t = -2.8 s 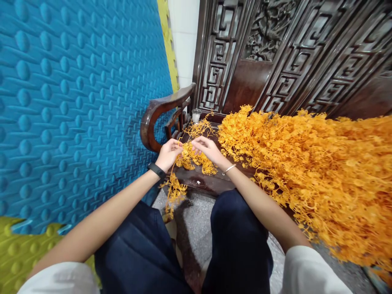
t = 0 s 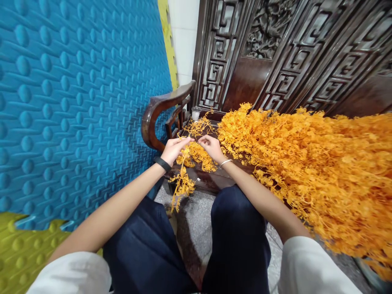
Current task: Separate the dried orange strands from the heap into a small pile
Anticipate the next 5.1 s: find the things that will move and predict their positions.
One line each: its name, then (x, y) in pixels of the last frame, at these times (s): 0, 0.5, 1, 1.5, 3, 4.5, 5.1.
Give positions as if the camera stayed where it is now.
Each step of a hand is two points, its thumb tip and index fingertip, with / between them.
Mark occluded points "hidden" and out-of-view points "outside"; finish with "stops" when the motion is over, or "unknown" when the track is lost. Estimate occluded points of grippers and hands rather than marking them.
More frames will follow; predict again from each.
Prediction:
dried orange branching sprig: (183, 176) (187, 173) (185, 171) (182, 160) (176, 172) stops
left hand: (192, 137)/(194, 140) (192, 137)/(189, 136) (191, 148)/(186, 142) (181, 131)/(179, 129) (190, 144)/(184, 151) (188, 143)/(189, 149) (186, 144)/(185, 150)
right hand: (199, 141)/(199, 143) (184, 145)/(187, 150) (190, 144)/(190, 137) (192, 144)/(192, 142) (191, 148)/(193, 144) (193, 139)/(187, 139) (189, 142)/(189, 139)

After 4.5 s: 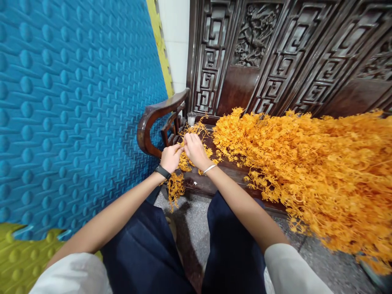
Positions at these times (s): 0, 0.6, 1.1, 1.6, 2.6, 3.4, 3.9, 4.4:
left hand: (183, 149)/(185, 154) (181, 149)/(181, 155) (182, 149)/(180, 151) (184, 148)/(182, 152) (192, 152)/(190, 161) (190, 163)/(189, 150) (191, 168)/(190, 149) (188, 153)/(186, 155)
right hand: (188, 144)/(183, 145) (184, 148)/(184, 144) (183, 147)/(188, 147) (184, 146)/(187, 144) (209, 135)/(209, 137) (201, 140)/(200, 141) (184, 161)/(182, 162) (189, 147)/(192, 149)

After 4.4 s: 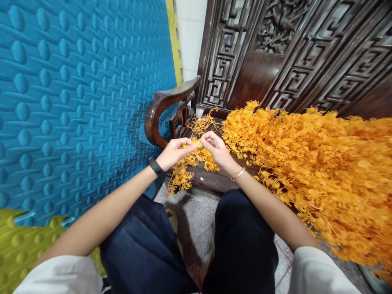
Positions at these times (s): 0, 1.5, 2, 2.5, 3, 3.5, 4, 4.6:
dried orange branching sprig: (183, 171) (186, 173) (186, 173) (188, 178) (189, 178) (188, 174) (189, 170) (201, 174)
left hand: (198, 146)/(195, 149) (201, 149)/(187, 157) (197, 146)/(188, 155) (201, 155)/(196, 163) (201, 151)/(199, 158) (193, 142)/(196, 145) (201, 145)/(198, 149) (203, 156)/(200, 148)
right hand: (200, 140)/(203, 143) (203, 145)/(204, 145) (201, 139)/(195, 141) (211, 142)/(213, 138) (213, 139)/(213, 135) (190, 153)/(192, 151) (205, 142)/(206, 135) (200, 146)/(200, 143)

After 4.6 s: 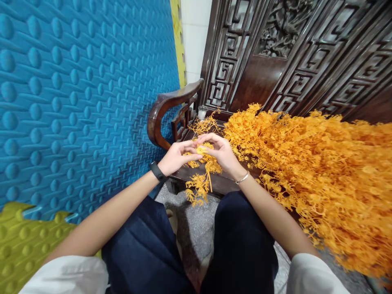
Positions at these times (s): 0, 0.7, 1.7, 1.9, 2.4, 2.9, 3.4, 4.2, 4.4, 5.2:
dried orange branching sprig: (200, 176) (191, 175) (185, 178) (190, 179) (190, 176) (189, 177) (190, 182) (191, 183) (192, 176) (198, 172)
left hand: (203, 157)/(201, 149) (196, 150)/(188, 148) (203, 143)/(194, 151) (201, 142)/(194, 149) (198, 141)/(193, 146) (200, 147)/(196, 149) (198, 159)/(195, 160) (193, 150)/(196, 148) (198, 155)/(199, 150) (199, 157)/(197, 156)
right hand: (200, 147)/(201, 144) (199, 149)/(204, 148) (199, 140)/(203, 137) (199, 138)/(202, 136) (198, 132)/(200, 131) (214, 139)/(217, 136) (209, 138)/(207, 138) (191, 154)/(187, 147) (192, 152)/(192, 145) (200, 146)/(199, 142)

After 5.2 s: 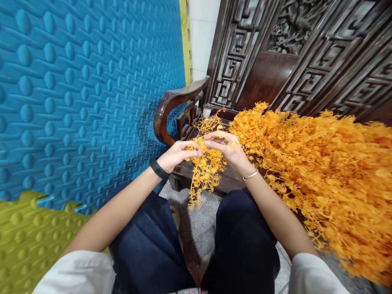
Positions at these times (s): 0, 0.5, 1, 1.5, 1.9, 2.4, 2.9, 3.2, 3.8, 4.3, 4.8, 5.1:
dried orange branching sprig: (203, 169) (201, 164) (198, 170) (197, 170) (198, 168) (198, 170) (213, 167) (215, 163) (209, 172) (194, 175) (202, 187) (210, 179)
left hand: (204, 155)/(202, 153) (201, 142)/(198, 143) (204, 145)/(201, 148) (208, 145)/(203, 149) (205, 144)/(199, 149) (199, 140)/(197, 144) (201, 137)/(209, 141) (198, 137)/(203, 142) (198, 141)/(206, 150) (207, 149)/(199, 147) (207, 146)/(205, 155) (206, 140)/(201, 149)
right hand: (205, 143)/(204, 140) (204, 144)/(202, 139) (206, 144)/(209, 143) (206, 141)/(214, 142) (204, 142)/(207, 142) (228, 137)/(231, 135) (221, 143)/(218, 141) (220, 143)/(218, 141) (204, 159)/(195, 147) (204, 148)/(207, 146) (205, 139)/(208, 140) (203, 135)/(205, 136)

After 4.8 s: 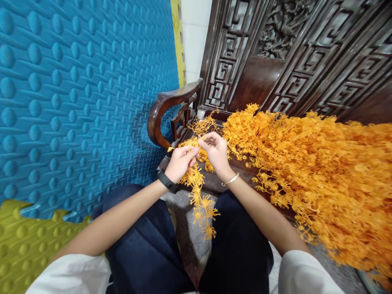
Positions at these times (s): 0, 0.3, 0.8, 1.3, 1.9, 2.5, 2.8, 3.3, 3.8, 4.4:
dried orange branching sprig: (197, 188) (205, 180) (213, 167) (211, 186) (209, 163) (184, 166) (184, 160) (183, 165) (183, 177) (186, 178)
left hand: (201, 147)/(200, 157) (200, 141)/(196, 151) (198, 136)/(195, 144) (206, 153)/(204, 161) (204, 134)/(208, 138) (187, 149)/(186, 145) (178, 146)/(180, 140) (152, 118)/(153, 146) (201, 167)/(202, 162) (197, 158)/(193, 168)
right hand: (199, 141)/(203, 141) (197, 137)/(200, 137) (195, 134)/(198, 134) (229, 135)/(230, 136) (212, 140)/(212, 139) (192, 162)/(191, 154) (196, 151)/(197, 145) (202, 149)/(198, 144) (194, 157)/(193, 151) (196, 147)/(200, 145)

